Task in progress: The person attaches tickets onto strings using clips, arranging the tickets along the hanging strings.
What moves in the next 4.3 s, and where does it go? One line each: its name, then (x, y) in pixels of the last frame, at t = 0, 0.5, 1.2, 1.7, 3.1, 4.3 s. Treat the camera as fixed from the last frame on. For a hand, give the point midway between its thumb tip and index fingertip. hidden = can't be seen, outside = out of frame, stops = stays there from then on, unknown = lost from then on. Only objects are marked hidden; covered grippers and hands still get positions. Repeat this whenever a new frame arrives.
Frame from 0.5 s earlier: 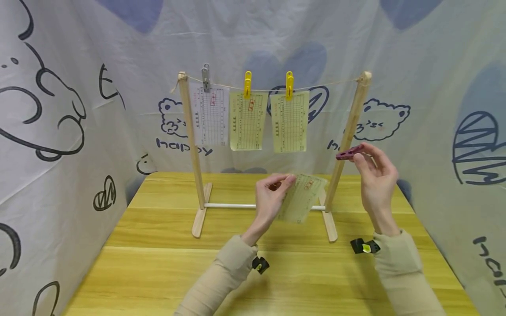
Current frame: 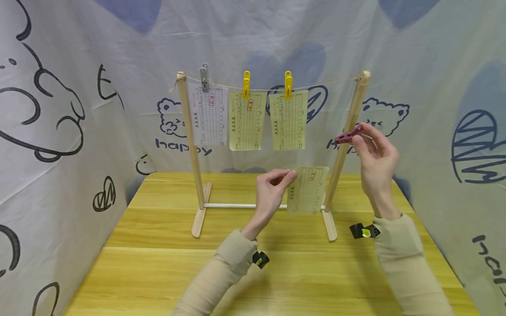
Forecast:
yellow paper ticket: (307, 190) (314, 181) (317, 160) (321, 145) (330, 126) (328, 123)
purple clothespin clip: (348, 135) (345, 121) (344, 103) (344, 88) (340, 74) (335, 78)
left hand: (292, 172) (297, 160) (300, 141) (302, 128) (310, 106) (309, 101)
right hand: (349, 133) (346, 118) (343, 99) (341, 85) (334, 65) (327, 67)

